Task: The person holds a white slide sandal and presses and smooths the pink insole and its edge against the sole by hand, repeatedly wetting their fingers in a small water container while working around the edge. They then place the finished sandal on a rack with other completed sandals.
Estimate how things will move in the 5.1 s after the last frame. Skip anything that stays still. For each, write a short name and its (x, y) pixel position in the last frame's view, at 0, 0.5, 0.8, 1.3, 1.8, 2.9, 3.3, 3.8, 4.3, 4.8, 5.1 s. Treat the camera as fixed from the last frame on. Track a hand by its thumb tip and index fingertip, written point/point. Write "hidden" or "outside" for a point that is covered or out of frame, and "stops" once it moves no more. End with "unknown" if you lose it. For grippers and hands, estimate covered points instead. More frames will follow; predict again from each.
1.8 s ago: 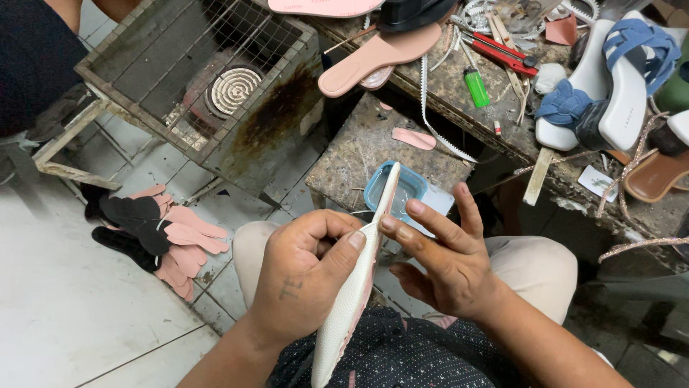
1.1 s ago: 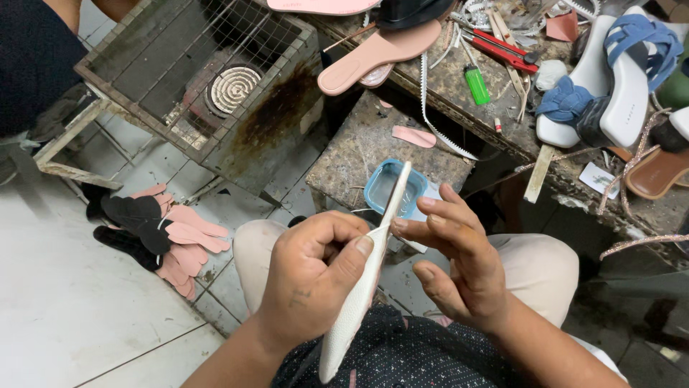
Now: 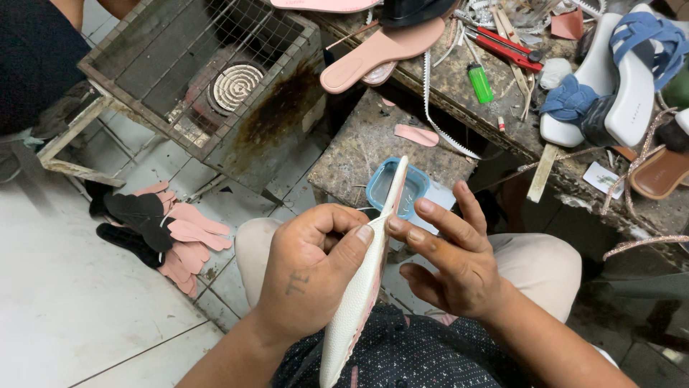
white slide sandal with pink insole: (364, 272) (365, 271) (366, 268) (366, 259) (358, 247) (366, 241) (360, 239) (343, 228) (329, 237) (323, 244) (349, 244)
left hand: (367, 233)/(370, 237) (364, 233)/(369, 234) (363, 230)/(368, 231) (357, 223)/(363, 222) (345, 213)/(352, 215) (352, 213)/(357, 211) (345, 205)/(352, 207) (308, 187)/(322, 190) (296, 211)/(320, 212) (295, 220)/(311, 224) (319, 223)/(323, 242)
right hand: (399, 264)/(410, 231) (397, 276)/(407, 244) (396, 282)/(406, 251) (392, 295)/(400, 258) (398, 339)/(392, 310) (395, 285)/(397, 243) (391, 293)/(388, 258) (367, 329)/(395, 293) (395, 238)/(409, 184) (407, 223)/(409, 193) (436, 288)/(419, 221)

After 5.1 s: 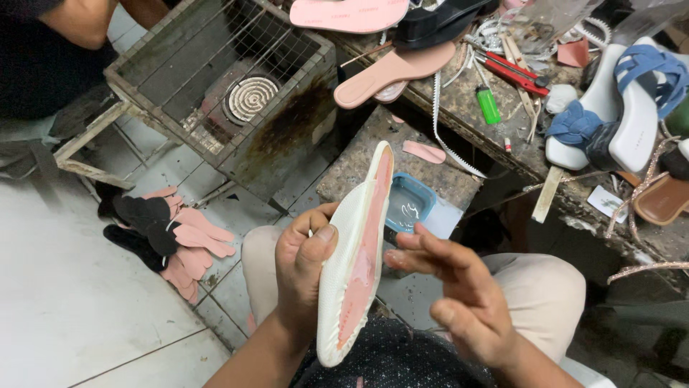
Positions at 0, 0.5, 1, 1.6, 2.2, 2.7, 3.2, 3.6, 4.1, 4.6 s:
white slide sandal with pink insole: (355, 254) (368, 254) (366, 256) (363, 251) (367, 260) (362, 258) (356, 255) (363, 261) (367, 268) (361, 260)
left hand: (327, 232)/(330, 252) (347, 252)/(339, 264) (353, 252)/(339, 264) (348, 236)/(338, 255) (351, 238)/(344, 257) (349, 230)/(345, 250) (336, 219)/(345, 232) (349, 262)/(350, 237) (353, 276)/(348, 250) (351, 266)/(341, 250)
right hand: (440, 302)/(425, 235) (419, 329)/(429, 247) (385, 318)/(409, 239) (378, 329)/(399, 251) (404, 307)/(414, 231) (396, 320)/(401, 256) (369, 364)/(384, 293) (382, 332)/(411, 281) (413, 321)/(417, 246) (404, 339)/(407, 264)

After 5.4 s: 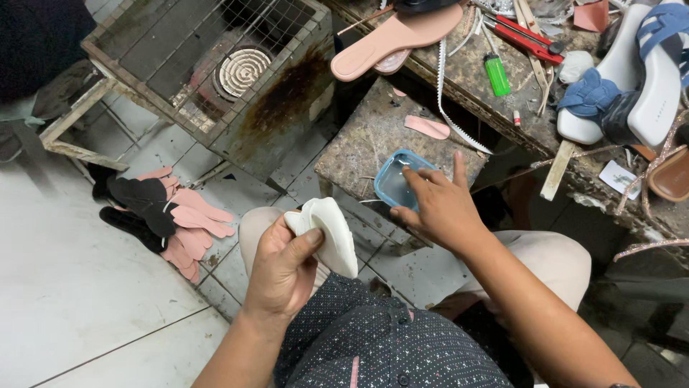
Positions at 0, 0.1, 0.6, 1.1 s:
white slide sandal with pink insole: (329, 234) (329, 233) (357, 236) (367, 242)
left hand: (313, 233)/(313, 218) (311, 236)/(311, 218) (339, 246)/(349, 218) (362, 265)/(369, 233)
right hand: (395, 212)/(407, 169) (398, 211)/(409, 172) (447, 286)/(424, 224) (447, 324)/(436, 251)

